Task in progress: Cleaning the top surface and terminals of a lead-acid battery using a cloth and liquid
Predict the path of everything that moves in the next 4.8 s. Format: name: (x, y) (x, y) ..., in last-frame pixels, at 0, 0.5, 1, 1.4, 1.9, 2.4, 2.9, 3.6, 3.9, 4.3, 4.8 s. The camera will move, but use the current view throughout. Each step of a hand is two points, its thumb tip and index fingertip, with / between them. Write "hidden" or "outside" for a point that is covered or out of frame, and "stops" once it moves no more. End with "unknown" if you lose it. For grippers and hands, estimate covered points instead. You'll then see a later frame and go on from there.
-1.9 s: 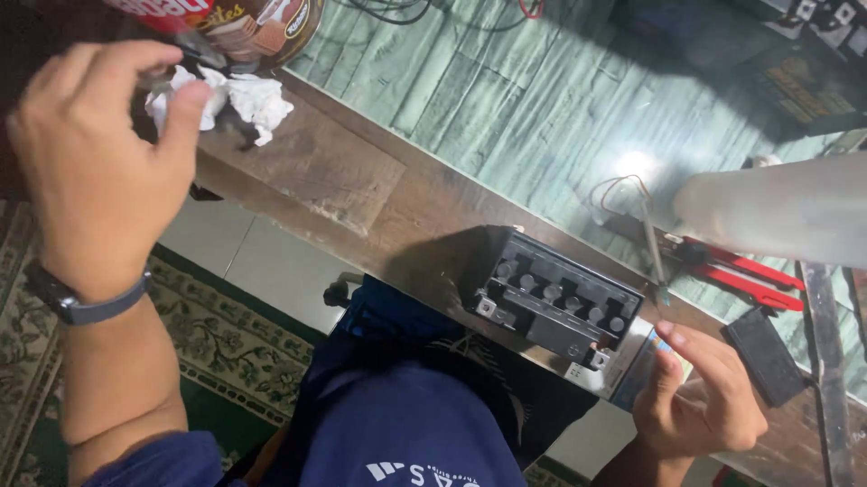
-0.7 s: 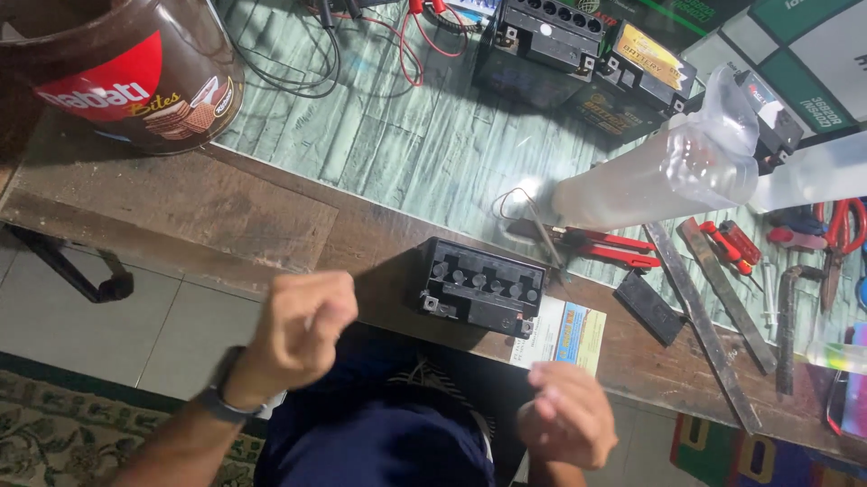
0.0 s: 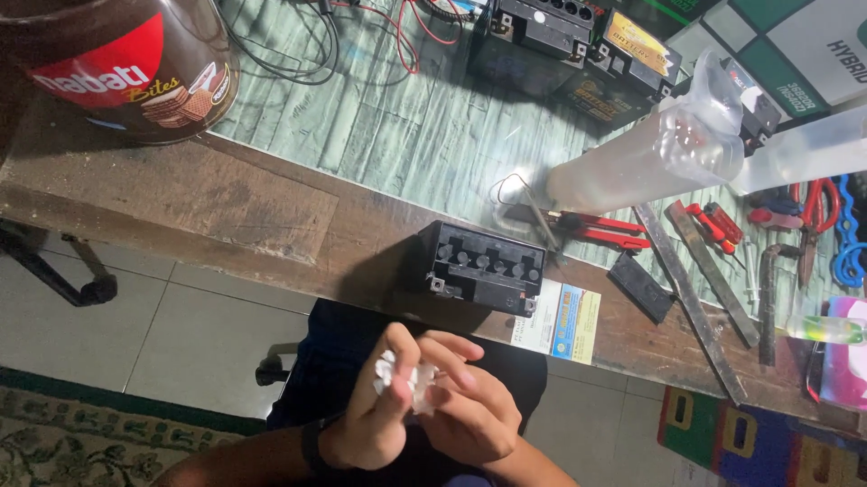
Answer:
larger crumpled white tissue: (387, 372) (378, 369) (372, 356) (371, 337) (383, 310) (379, 313) (386, 301) (409, 267) (402, 260) (392, 249) (384, 281)
smaller crumpled white tissue: (423, 387) (440, 360) (468, 289) (442, 269) (442, 268) (442, 259) (455, 274) (446, 272) (447, 275) (441, 271) (444, 280)
left hand: (398, 388)/(416, 380) (394, 378)/(383, 392) (410, 347)/(428, 339) (415, 332)/(414, 305) (426, 304)/(421, 260) (423, 301)/(423, 270) (436, 293)/(437, 273) (446, 279)/(440, 254) (444, 272)/(447, 215) (434, 274)/(425, 263) (439, 286)/(436, 263)
right hand: (411, 387)/(437, 387) (462, 359)/(453, 358) (469, 289)/(479, 282) (444, 273)/(445, 263) (449, 280)/(440, 275) (440, 293)/(439, 274) (459, 311)/(443, 280) (464, 287)/(460, 284) (460, 282)/(461, 286) (452, 287)/(446, 286) (453, 280)/(453, 286)

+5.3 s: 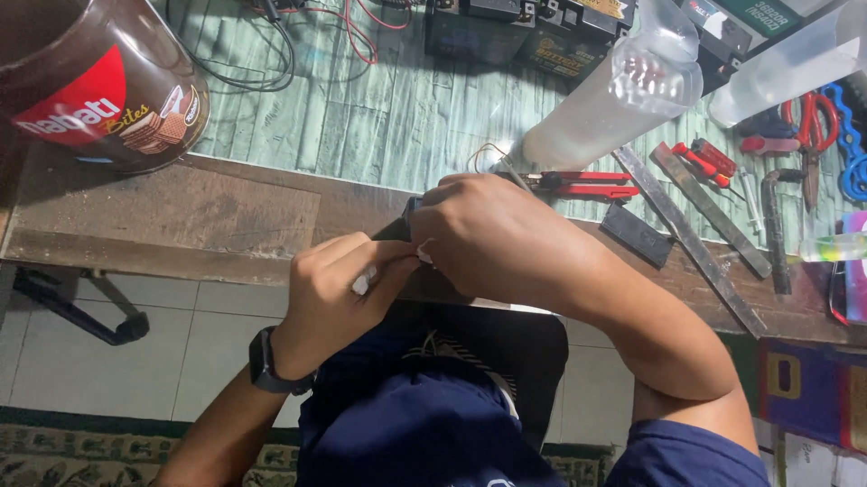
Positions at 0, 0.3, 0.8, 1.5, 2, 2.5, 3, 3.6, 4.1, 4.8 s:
larger crumpled white tissue: (364, 280) (366, 288) (379, 316) (380, 318) (367, 300) (362, 286) (359, 273) stops
left hand: (414, 260)/(410, 254) (418, 267)/(404, 265) (420, 301)/(410, 252) (421, 302)/(408, 259) (410, 287)/(410, 254) (410, 268)/(408, 266) (409, 268)/(374, 280) (408, 265)/(387, 268) (415, 276)/(397, 263) (413, 274)/(397, 264)
right hand: (429, 238)/(448, 254) (403, 237)/(402, 214) (397, 214)/(383, 205) (435, 213)/(420, 219) (420, 278)/(427, 255) (391, 288)/(420, 264) (393, 257)/(390, 235) (396, 261)/(401, 244) (401, 261)/(397, 234) (393, 268)/(400, 238)

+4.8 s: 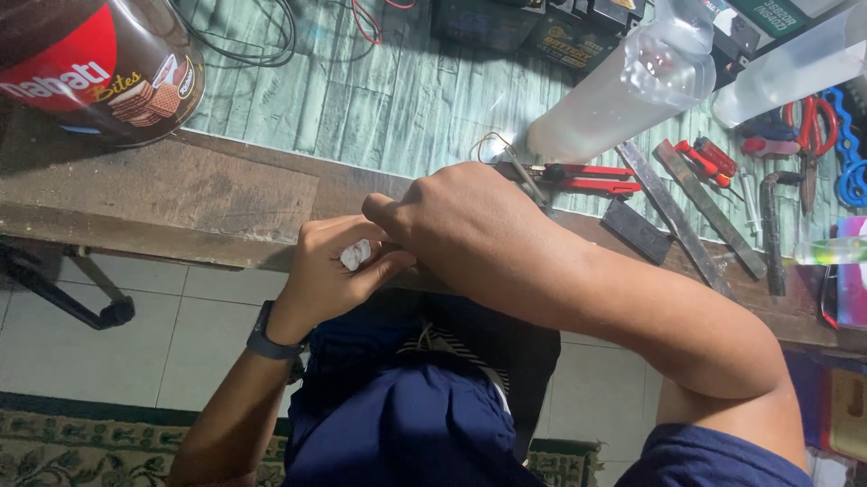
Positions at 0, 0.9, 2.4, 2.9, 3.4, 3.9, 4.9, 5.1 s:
larger crumpled white tissue: (356, 254) (354, 256) hidden (412, 262) (398, 261) (383, 260) (454, 213) (454, 210)
left hand: (413, 259)/(397, 249) (412, 259)/(405, 242) (454, 258)/(417, 240) (461, 256)/(419, 240) (394, 244)/(424, 226) (419, 251)/(414, 248) (454, 226)/(451, 215) (442, 216)/(449, 211)
right hand: (392, 252)/(402, 221) (407, 265)/(402, 235) (537, 142)/(542, 163) (539, 145)/(545, 171) (532, 152)/(537, 173) stops

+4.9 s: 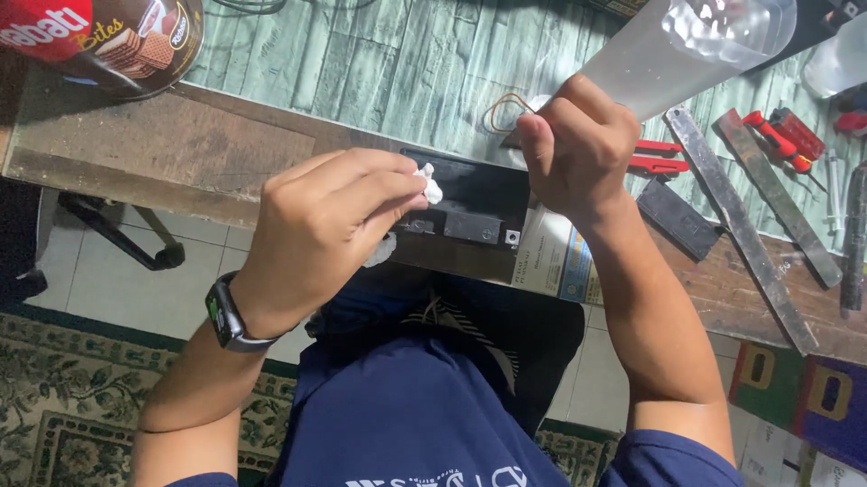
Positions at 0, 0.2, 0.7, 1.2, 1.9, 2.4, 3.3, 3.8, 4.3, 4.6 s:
larger crumpled white tissue: (427, 184) (430, 180) (443, 176) (455, 173) (470, 185) (482, 194) (479, 191) (478, 189) (473, 172) (475, 175)
left hand: (428, 198)/(421, 186) (416, 186)/(423, 182) (415, 178)/(405, 216) (441, 169)/(459, 173) (463, 192)/(480, 191) (463, 178)/(488, 184) (452, 205)/(469, 220) (463, 185)/(453, 189) (475, 181)/(483, 218) (501, 231)/(494, 202)
right hand: (533, 114)/(543, 137) (530, 115)/(546, 141) (530, 118)/(542, 140) (529, 122)/(544, 142) (528, 132)/(554, 154) (529, 130)/(549, 152) (530, 129)/(550, 155) (529, 123)/(546, 147) stops

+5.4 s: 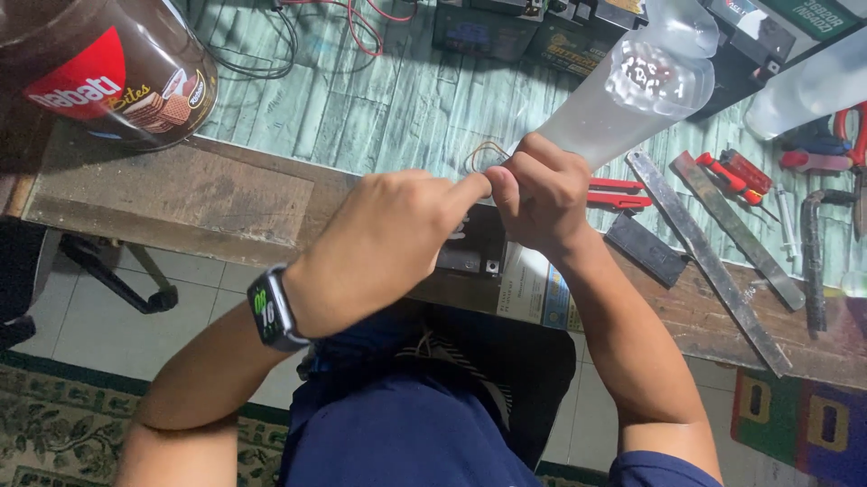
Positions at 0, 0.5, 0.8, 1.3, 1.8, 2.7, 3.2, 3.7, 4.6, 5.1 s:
larger crumpled white tissue: (458, 227) (450, 220) (449, 219) (449, 220) (452, 224) (457, 225) (454, 214) (451, 203) hidden hidden
left hand: (438, 202)/(474, 196) (455, 223)/(456, 199) (456, 222)/(452, 205) (445, 216)/(455, 203) (447, 231)/(455, 203) (453, 223)/(447, 197) (464, 252)/(445, 232) (454, 239)/(444, 232) (453, 230)/(446, 236) (457, 232)/(449, 242)
right hand: (498, 165)/(515, 189) (495, 167)/(507, 187) (492, 166)/(507, 187) (495, 169)/(500, 194) (496, 167)/(497, 198) (499, 164)/(499, 198) (499, 164)/(504, 195) stops

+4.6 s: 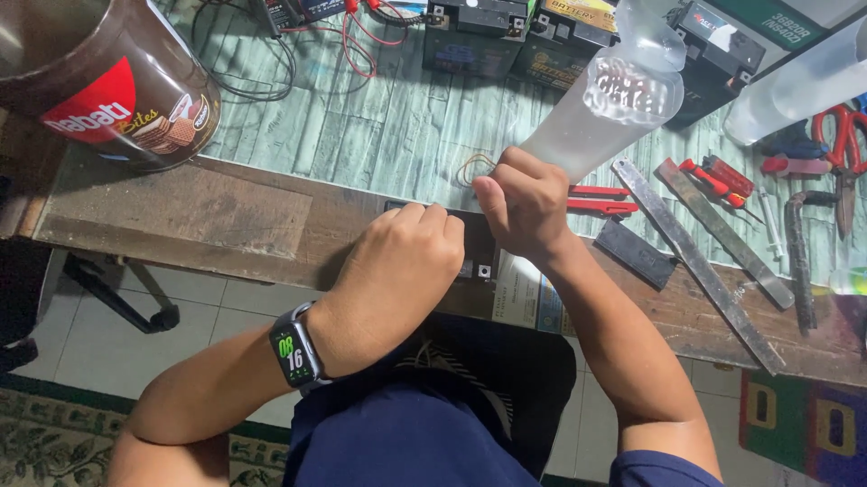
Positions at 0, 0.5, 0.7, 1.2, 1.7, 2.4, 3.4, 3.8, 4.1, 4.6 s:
larger crumpled white tissue: hidden hidden hidden hidden (453, 229) hidden (444, 229) (445, 235) (440, 235) (320, 187)
left hand: (443, 238)/(437, 245) (447, 241)/(439, 250) (446, 240)/(439, 249) (443, 238)/(435, 245) (427, 226)/(436, 227) (419, 227)/(456, 222) (430, 237)/(454, 214) (420, 231)/(452, 226) (417, 234)/(449, 232) (319, 194)/(327, 153)

